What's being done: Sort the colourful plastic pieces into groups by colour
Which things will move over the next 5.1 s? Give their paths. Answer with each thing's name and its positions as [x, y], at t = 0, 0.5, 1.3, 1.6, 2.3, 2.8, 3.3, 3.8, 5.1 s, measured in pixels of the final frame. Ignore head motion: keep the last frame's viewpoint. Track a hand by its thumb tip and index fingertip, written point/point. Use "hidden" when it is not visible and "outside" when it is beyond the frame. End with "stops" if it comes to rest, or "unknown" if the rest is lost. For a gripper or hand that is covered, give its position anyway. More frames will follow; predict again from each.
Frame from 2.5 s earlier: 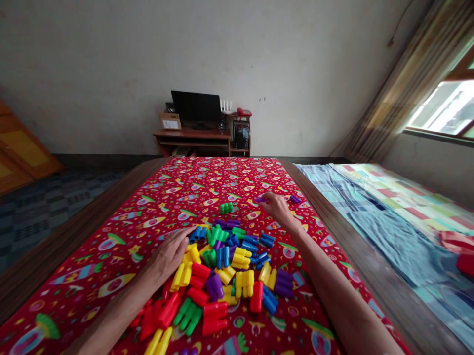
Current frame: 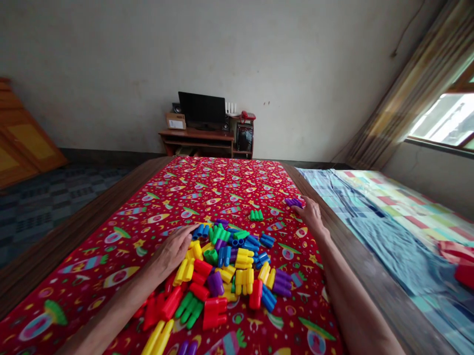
purple plastic piece: [221, 223] [250, 216] [291, 206] [293, 207] [293, 207] [293, 207] [293, 207] [293, 207] hidden
purple plastic piece: hidden hidden [220, 247] [220, 247] [216, 245] [213, 244] [198, 237] [216, 241] [292, 206]
left hand: [190, 235]/[199, 227] [190, 236]/[200, 227] [190, 236]/[201, 228] [190, 236]/[200, 228] [190, 234]/[195, 229] [217, 246]/[212, 228] [206, 239]/[206, 237] [217, 254]/[208, 222] [221, 265]/[224, 260]
right hand: [293, 204]/[299, 199] [219, 225]/[215, 223] [295, 202]/[290, 200] [262, 206]/[257, 206] [220, 252]/[217, 239] [218, 227]/[214, 223] [228, 224]/[227, 225] [214, 242]/[210, 243] [256, 238]/[250, 243]

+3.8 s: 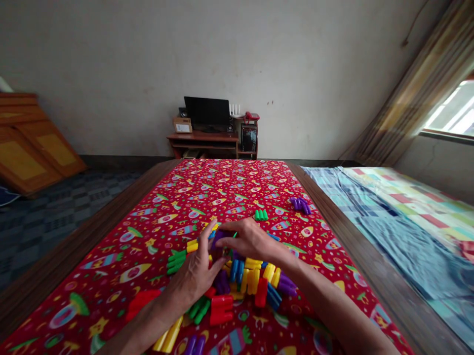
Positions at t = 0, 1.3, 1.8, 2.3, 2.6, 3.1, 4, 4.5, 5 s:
purple plastic piece: [221, 240] [296, 205] hidden hidden hidden hidden hidden hidden hidden
purple plastic piece: hidden hidden [287, 203] [293, 207] [298, 210] hidden hidden hidden hidden
purple plastic piece: hidden [236, 253] [235, 247] [235, 239] [240, 217] [304, 204] [306, 206] hidden hidden
purple plastic piece: [287, 286] [287, 286] [287, 286] [287, 286] [287, 286] [287, 286] [294, 269] [297, 204] [301, 206]
purple plastic piece: [222, 283] [222, 283] [222, 283] [222, 283] hidden hidden [219, 288] [225, 272] [232, 255]
left hand: [222, 253]/[213, 222] [226, 263]/[229, 258] [230, 251]/[233, 244] [232, 244]/[232, 235] [223, 234]/[221, 225] [221, 245]/[227, 240] [221, 272]/[225, 263] unknown
right hand: [218, 241]/[215, 241] [261, 237]/[255, 242] [288, 207]/[286, 211] [269, 208]/[268, 212] [245, 225]/[246, 230] [304, 200]/[308, 209] [294, 271]/[282, 251] [301, 209]/[299, 194] [235, 261]/[230, 260]

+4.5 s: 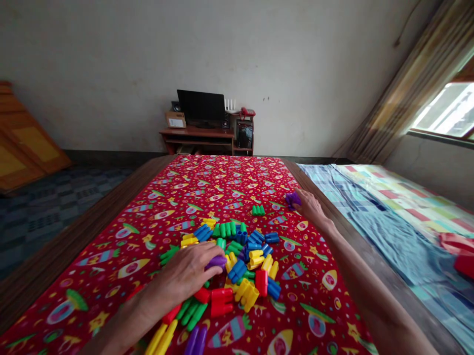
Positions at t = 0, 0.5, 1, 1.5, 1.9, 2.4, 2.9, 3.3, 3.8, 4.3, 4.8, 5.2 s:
green plastic piece: [258, 211] [258, 211] [258, 211] [258, 211] [258, 211] [258, 211] [258, 211] [254, 212] [264, 212] [260, 201] stops
purple plastic piece: [225, 264] [232, 248] [289, 202] [295, 204] hidden hidden hidden hidden hidden hidden hidden hidden
green plastic piece: hidden hidden [220, 249] [222, 248] [225, 235] [258, 204] [265, 204] [265, 204] [264, 203] hidden hidden hidden
green plastic piece: hidden hidden [230, 229] [230, 229] [230, 229] [230, 229] [230, 229] [230, 229] [230, 229] [230, 229] [231, 218] [263, 207]
right hand: [296, 204]/[295, 190] [235, 254]/[229, 253] [288, 192]/[289, 196] [255, 215]/[247, 213] [227, 241]/[221, 237] [258, 210]/[257, 209] [264, 206]/[267, 206] [257, 217]/[251, 216] [263, 216]/[259, 209] [255, 207]/[253, 207] [233, 224]/[225, 218] [264, 213]/[259, 200]

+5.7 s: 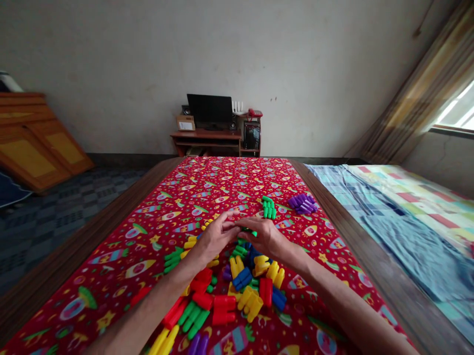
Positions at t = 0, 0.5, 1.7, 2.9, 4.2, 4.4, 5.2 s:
green plastic piece: [247, 232] [276, 206] [274, 208] hidden hidden hidden hidden
green plastic piece: hidden hidden hidden hidden [246, 215] [231, 227] [268, 213]
purple plastic piece: hidden hidden hidden hidden [244, 230] [223, 256] [224, 246]
left hand: [242, 227]/[240, 214] [233, 240]/[242, 227] [211, 241]/[218, 228] [222, 264]/[230, 260] [233, 250]/[235, 238] [234, 251]/[231, 270] [229, 253]/[224, 244]
right hand: [241, 234]/[232, 227] [281, 207]/[276, 202] [252, 229]/[249, 229] [248, 258]/[239, 254] [252, 213]/[256, 218] [241, 223]/[247, 228] [263, 206]/[260, 207]

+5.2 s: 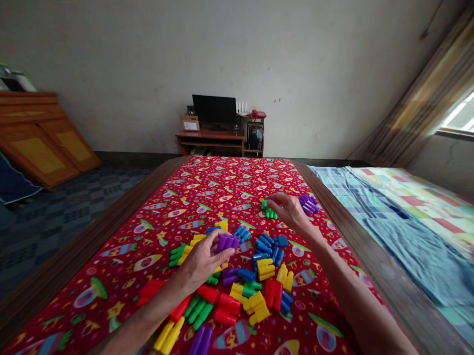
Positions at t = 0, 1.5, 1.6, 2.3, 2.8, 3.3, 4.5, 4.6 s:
purple plastic piece: [228, 243] [304, 205] hidden hidden hidden hidden hidden hidden
purple plastic piece: [230, 276] [230, 276] [230, 276] [232, 257] [218, 255] [225, 249] [307, 200] [307, 200]
left hand: [233, 249]/[228, 241] [199, 299]/[206, 257] [199, 326]/[207, 272] outside/[244, 339] [184, 272]/[193, 267] [179, 261]/[187, 246] [186, 245]/[191, 233] [187, 245]/[192, 233]
right hand: [267, 205]/[263, 206] [291, 230]/[282, 222] [278, 272]/[268, 240] [274, 312]/[265, 271] [227, 248]/[228, 251] [224, 248]/[221, 246] [314, 190]/[309, 193] [310, 187]/[304, 188]

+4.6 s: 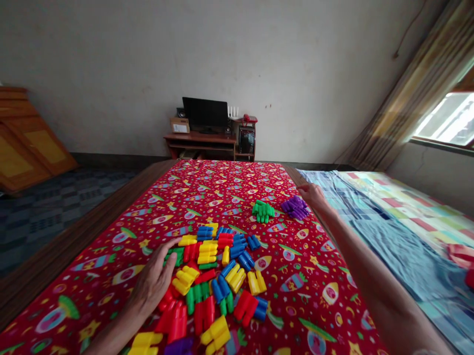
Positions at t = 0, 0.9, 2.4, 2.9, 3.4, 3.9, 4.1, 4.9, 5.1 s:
blue plastic piece: [239, 240] [246, 238] [307, 235] [308, 235] [308, 235] [308, 235] hidden hidden hidden
blue plastic piece: [254, 243] [254, 243] [254, 243] [260, 254] [317, 227] [317, 236] hidden hidden hidden
blue plastic piece: hidden hidden [229, 232] [229, 232] [228, 226] [303, 246] [317, 244] [313, 249] [313, 249]
blue plastic piece: hidden hidden [249, 263] [249, 263] [249, 263] [248, 263] [247, 262] [246, 261] [264, 248]
left hand: [173, 254]/[179, 240] [205, 234]/[216, 225] [220, 242]/[226, 236] [218, 236]/[226, 232] [228, 231]/[233, 224] [305, 255]/[309, 241] [310, 249]/[321, 237] [231, 262]/[235, 256] [234, 259]/[237, 250]
right hand: [300, 191]/[294, 191] [251, 239]/[248, 237] [307, 238]/[303, 224] [257, 261]/[252, 257] [317, 232]/[314, 225] [324, 236]/[320, 232] [327, 243]/[320, 236] [243, 266]/[236, 260] [262, 252]/[256, 251]

